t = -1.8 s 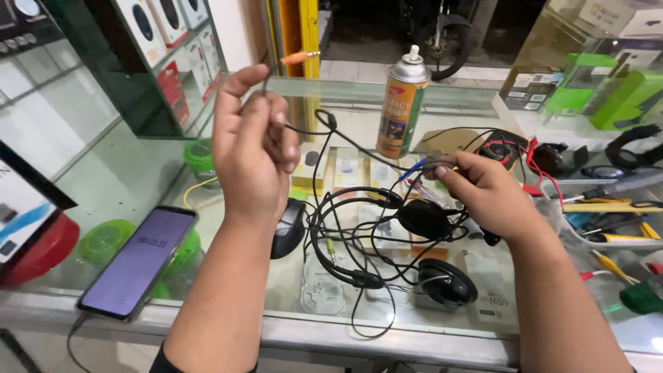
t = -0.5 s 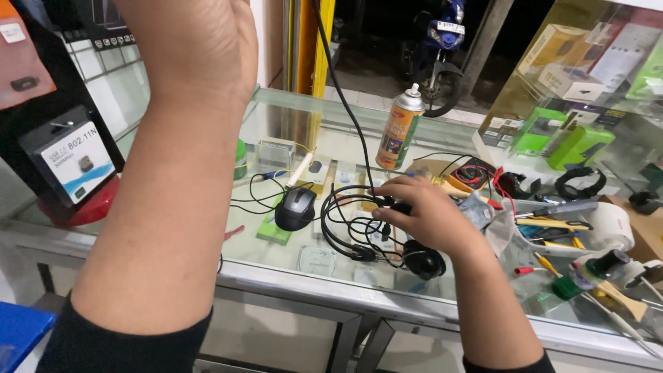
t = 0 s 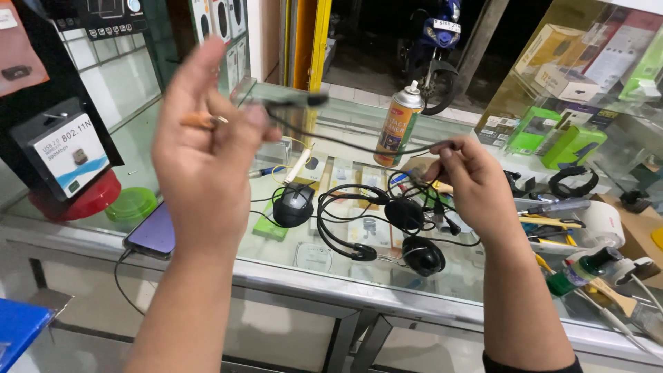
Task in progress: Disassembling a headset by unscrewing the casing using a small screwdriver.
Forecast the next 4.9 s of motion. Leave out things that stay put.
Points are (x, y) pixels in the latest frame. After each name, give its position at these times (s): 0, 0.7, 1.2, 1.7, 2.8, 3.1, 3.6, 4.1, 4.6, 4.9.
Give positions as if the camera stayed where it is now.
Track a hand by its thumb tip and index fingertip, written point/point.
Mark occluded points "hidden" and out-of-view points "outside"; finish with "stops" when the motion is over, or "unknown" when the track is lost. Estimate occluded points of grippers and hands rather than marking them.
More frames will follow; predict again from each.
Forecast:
black wired headset: (375, 226) (365, 231) (380, 237) (380, 237) (380, 237) (380, 237) (375, 242) (354, 247) (375, 246) (375, 246)
black wired computer mouse: (293, 204) (293, 204) (293, 204) (293, 204) (293, 204) (293, 204) (293, 204) (303, 194) (330, 89) (335, 154)
left hand: (257, 111)/(219, 49) (292, 328)/(309, 314) unknown
right hand: (442, 154)/(432, 158) (427, 254)/(397, 253) (351, 345)/(333, 337) (445, 308)/(418, 298) (404, 306)/(389, 295) (409, 276)/(406, 260) (425, 203)/(411, 208) (349, 217)/(349, 213) (355, 154)/(351, 124) (363, 171)/(353, 154)

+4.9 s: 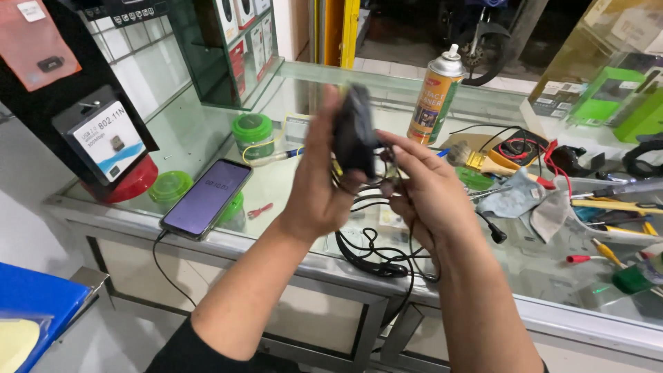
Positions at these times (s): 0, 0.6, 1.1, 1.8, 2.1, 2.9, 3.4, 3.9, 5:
black wired headset: (383, 249) (383, 249) (383, 249) (383, 249) (383, 249) (429, 119) (451, 98) (441, 112) (485, 75)
black wired computer mouse: (354, 133) (418, 239) (239, 34) (223, 129) (223, 120) stops
left hand: (365, 177)/(339, 97) (415, 296)/(413, 203) (256, 37)/(232, 35) (245, 110)/(210, 84) (374, 196)/(347, 186) (385, 105)/(387, 93) (409, 136)/(430, 101) (378, 145)/(386, 156) (442, 196)/(437, 199)
right hand: (392, 151)/(381, 132) (440, 124)/(407, 137) (520, 152)/(508, 140) (527, 207)/(529, 188) (458, 205)/(458, 185) (444, 155)/(441, 158) (446, 147)/(438, 157) (456, 146)/(448, 145) (492, 136)/(507, 135)

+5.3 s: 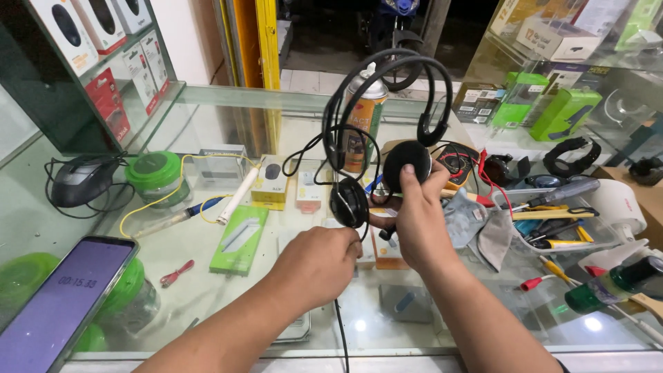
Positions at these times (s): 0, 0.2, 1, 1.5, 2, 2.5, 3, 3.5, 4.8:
black wired headset: (385, 145) (409, 141) (387, 154) (387, 148) (365, 167) (394, 153) (436, 144) (464, 143) (376, 159)
left hand: (349, 244)/(350, 258) (315, 242)/(315, 253) (326, 195)/(331, 199) (347, 213)/(354, 206) (317, 184)/(327, 183) (310, 217)/(334, 218) (309, 175)/(320, 189) (357, 222)/(381, 201) (360, 232)/(352, 173)
right hand: (412, 166)/(414, 165) (431, 159)/(425, 168) (407, 166)/(399, 176) (411, 164)/(406, 167) (392, 168)/(377, 163) (411, 163)/(399, 156) (429, 142)/(426, 137) (458, 145)/(438, 144) (390, 188)/(380, 170)

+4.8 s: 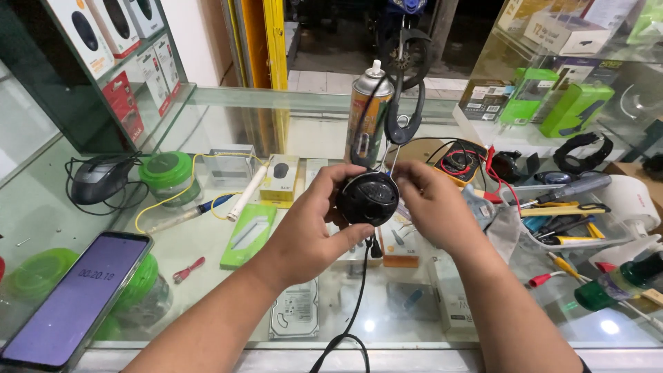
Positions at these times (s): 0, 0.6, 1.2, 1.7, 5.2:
black wired headset: (383, 155) (371, 160) (317, 183) (289, 166) (341, 236)
left hand: (368, 229)/(360, 171) (374, 230)/(367, 167) (289, 196)/(285, 170) (496, 241)/(500, 225) (331, 191)/(342, 184)
right hand: (398, 185)/(388, 168) (385, 204)/(372, 177) (370, 220)/(346, 195) (354, 224)/(330, 209) outside

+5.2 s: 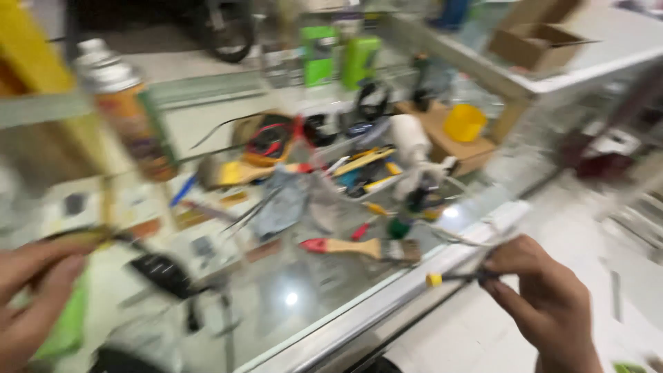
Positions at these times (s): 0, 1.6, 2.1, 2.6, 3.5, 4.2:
black wired headset: (140, 280) (140, 280) (140, 280) (140, 280) (108, 314) (96, 261)
small black screwdriver with pink cap: hidden hidden (438, 209) (315, 306) outside outside
small black screwdriver with yellow cap: (461, 278) (327, 254) (321, 262) stops
right hand: (488, 284)/(489, 270) (367, 266)/(366, 254) (441, 216)/(443, 212) (357, 314)/(344, 311) outside/(22, 296) outside/(35, 311)

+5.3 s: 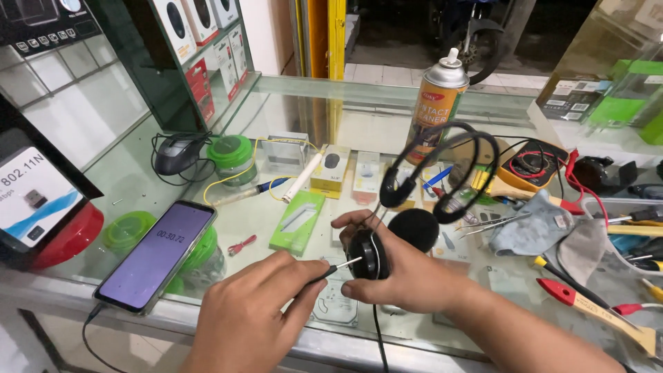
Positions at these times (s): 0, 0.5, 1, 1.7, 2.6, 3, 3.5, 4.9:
small black screwdriver with pink cap: (326, 273) (333, 281) (334, 282) (326, 279) (326, 276) (341, 273) (344, 272) (352, 266)
left hand: (320, 280)/(325, 268) (327, 284)/(324, 272) (333, 292)/(318, 292) (332, 286)/(318, 285) (338, 280)/(319, 282) (337, 276)/(309, 294) (337, 278)/(308, 294) (341, 271)/(313, 286)
right hand: (346, 290)/(336, 228) (344, 288)/(342, 253) (350, 285)/(344, 252) (353, 279)/(347, 249) (350, 278)/(347, 246) (352, 280)/(347, 247) (351, 281)/(345, 248) (360, 273)/(354, 247)

